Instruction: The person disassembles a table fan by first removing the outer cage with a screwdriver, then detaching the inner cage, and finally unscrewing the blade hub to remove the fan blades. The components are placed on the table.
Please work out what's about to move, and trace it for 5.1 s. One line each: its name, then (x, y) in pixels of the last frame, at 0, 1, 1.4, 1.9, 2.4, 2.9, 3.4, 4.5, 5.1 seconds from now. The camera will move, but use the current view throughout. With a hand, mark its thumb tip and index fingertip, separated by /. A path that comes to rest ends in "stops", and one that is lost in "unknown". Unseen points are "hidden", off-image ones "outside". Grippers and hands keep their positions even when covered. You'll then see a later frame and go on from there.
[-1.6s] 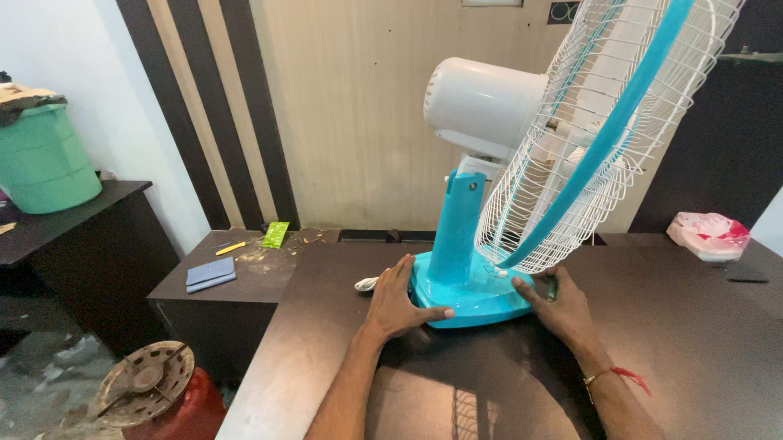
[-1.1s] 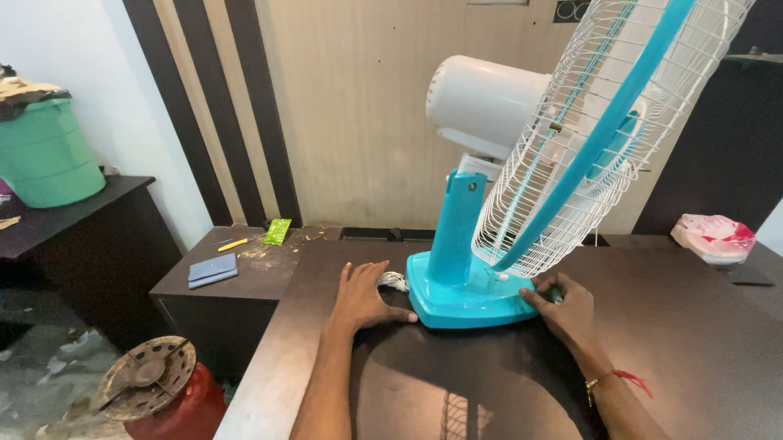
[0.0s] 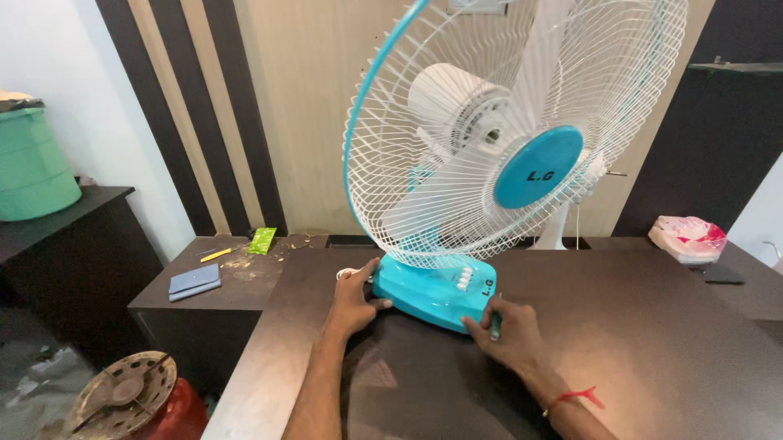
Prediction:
blue and white table fan: (492, 165) (488, 170) (484, 174) (486, 171) (486, 175) (484, 176) (463, 169) (453, 169) (426, 165)
green-handled screwdriver: (495, 324) (503, 282) (509, 295) (622, 263) (648, 223) (648, 228) (643, 236) (592, 274) (601, 276)
left hand: (392, 307)/(377, 258) (443, 326)/(381, 266) (428, 309)/(390, 253) (416, 273)/(364, 233) (440, 256)/(373, 210) (505, 336)/(438, 280) (460, 338)/(442, 279) (501, 303)/(430, 272) (463, 320)/(423, 278)
right hand: (466, 321)/(488, 324) (473, 295)/(498, 280) (479, 307)/(513, 299) (597, 255)/(606, 247) (624, 209)/(635, 201) (630, 210)/(639, 193) (605, 230)/(628, 215) (591, 256)/(585, 248) (570, 271)/(592, 242)

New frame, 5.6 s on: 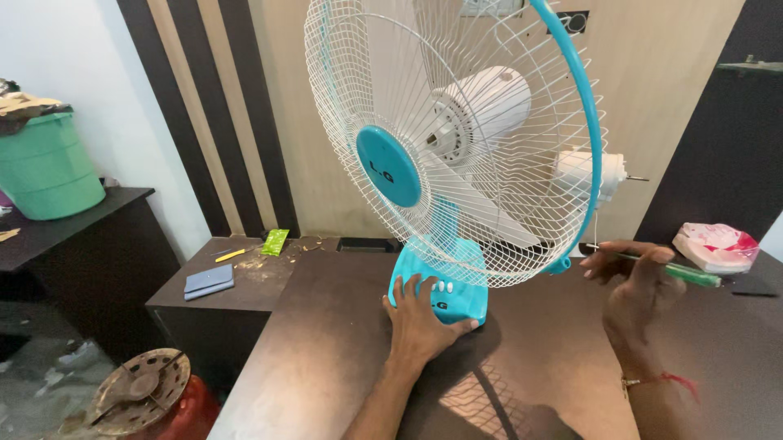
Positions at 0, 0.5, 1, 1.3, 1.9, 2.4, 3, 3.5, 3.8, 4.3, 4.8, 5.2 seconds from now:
blue and white table fan: (440, 165) (451, 165) (436, 159) (419, 151) (429, 156) (428, 156) (415, 155) (419, 155) (415, 150) (418, 151) stops
green-handled screwdriver: (673, 270) (674, 288) (608, 314) (586, 304) (566, 297) (562, 275) (544, 241) (522, 233) (515, 248) (510, 246) (575, 260) (545, 247)
left hand: (478, 324)/(432, 274) (507, 311)/(428, 269) (481, 323)/(431, 267) (465, 324)/(437, 257) (472, 319)/(427, 271) (473, 323)/(428, 270) (487, 314)/(379, 253) (482, 290)/(419, 248) (472, 289)/(413, 250) (478, 288)/(413, 249) stops
right hand: (660, 250)/(608, 246) (645, 245)/(608, 257) (578, 255)/(559, 267) (549, 273)/(538, 264) (507, 275)/(503, 256) (510, 285)/(502, 272) (495, 261)/(593, 181) (486, 246)/(539, 182) (476, 250)/(554, 190) (484, 244)/(534, 206) (548, 255)/(615, 247) (515, 252)/(585, 228)

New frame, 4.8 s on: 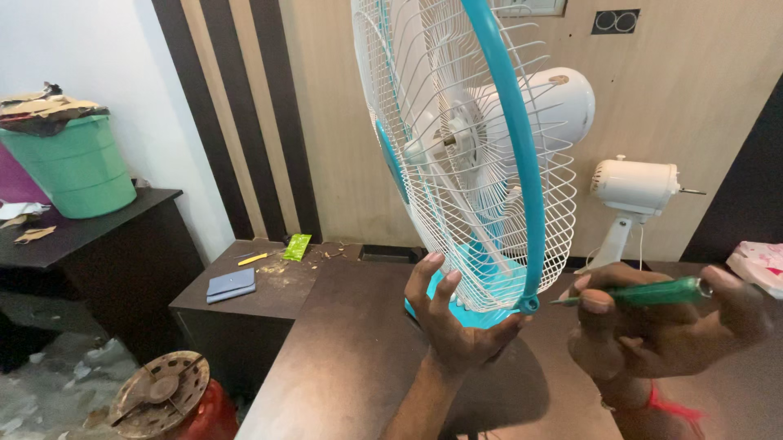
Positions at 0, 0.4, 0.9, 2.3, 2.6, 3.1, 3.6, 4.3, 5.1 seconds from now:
green-handled screwdriver: (636, 295) (604, 279) (590, 273) (589, 272) (577, 268) (575, 257) stops
right hand: (602, 286)/(690, 284) (567, 282)/(658, 261) (547, 275)/(611, 239) (547, 268)/(651, 234) (550, 288)/(636, 233) (562, 270)/(628, 226) (562, 271)/(615, 233) (576, 257)/(626, 235) (569, 269)/(614, 228)

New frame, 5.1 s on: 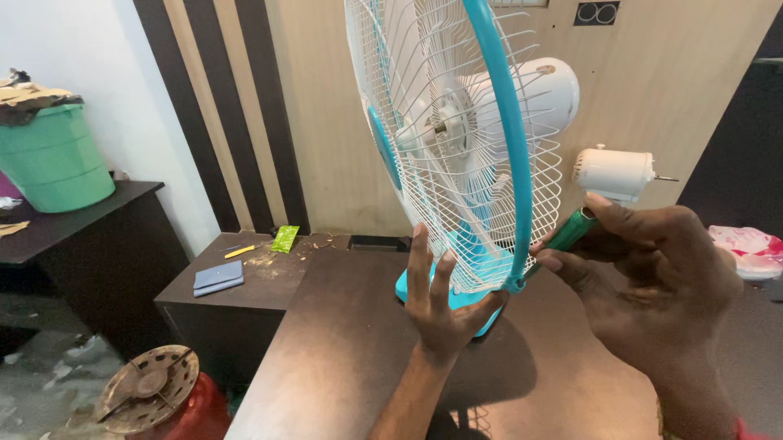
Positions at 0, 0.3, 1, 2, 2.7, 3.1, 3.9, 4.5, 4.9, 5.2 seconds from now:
green-handled screwdriver: (563, 238) (562, 241) (557, 239) (569, 241) (562, 236) (561, 237) (563, 243) (580, 230) (560, 238) (560, 246)
left hand: (512, 290)/(450, 252) (515, 286)/(449, 250) (518, 291)/(452, 252) (519, 291)/(453, 253) (518, 287)/(453, 252) (518, 290)/(455, 253) (519, 287)/(465, 258) (516, 285)/(453, 252) stops
right hand: (557, 249)/(599, 208) (550, 251)/(605, 206) (547, 243)/(590, 194) (565, 252)/(596, 213) (547, 240)/(591, 198) (548, 247)/(587, 192) (554, 251)/(583, 201) (560, 228)/(609, 191) (557, 238)/(575, 198) (543, 257)/(579, 209)

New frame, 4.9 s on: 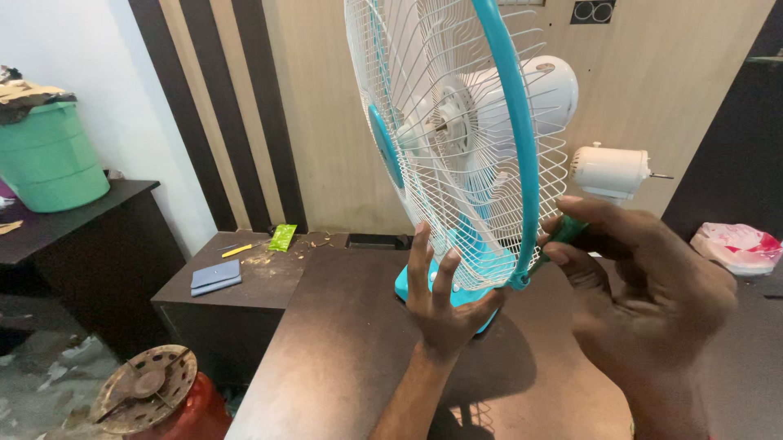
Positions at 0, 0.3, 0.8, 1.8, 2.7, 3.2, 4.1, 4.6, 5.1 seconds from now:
right hand: (558, 236)/(576, 196) (543, 255)/(580, 206) (561, 238)/(641, 196) (565, 251)/(607, 213) (559, 250)/(602, 204) (561, 242)/(591, 204) (545, 246)/(570, 190) (538, 250)/(571, 196) (560, 230)/(583, 185)

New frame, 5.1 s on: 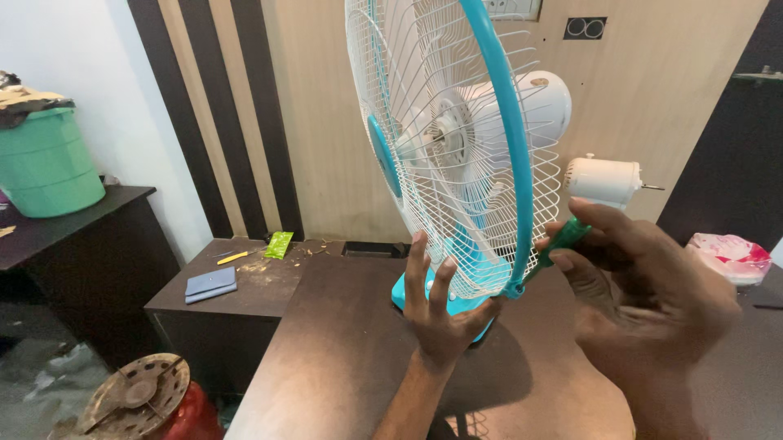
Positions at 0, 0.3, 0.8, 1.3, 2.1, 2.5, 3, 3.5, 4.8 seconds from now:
green-handled screwdriver: (562, 241) (549, 256) (563, 241) (560, 244) (566, 243) (565, 241) (553, 247) (560, 250) (576, 246)
right hand: (557, 242)/(580, 199) (538, 269)/(565, 220) (563, 240)/(578, 199) (546, 247)/(571, 206) (549, 248)/(587, 206) (563, 248)/(588, 199) (537, 259)/(559, 207) (555, 258)/(566, 206) (572, 247)/(596, 197)

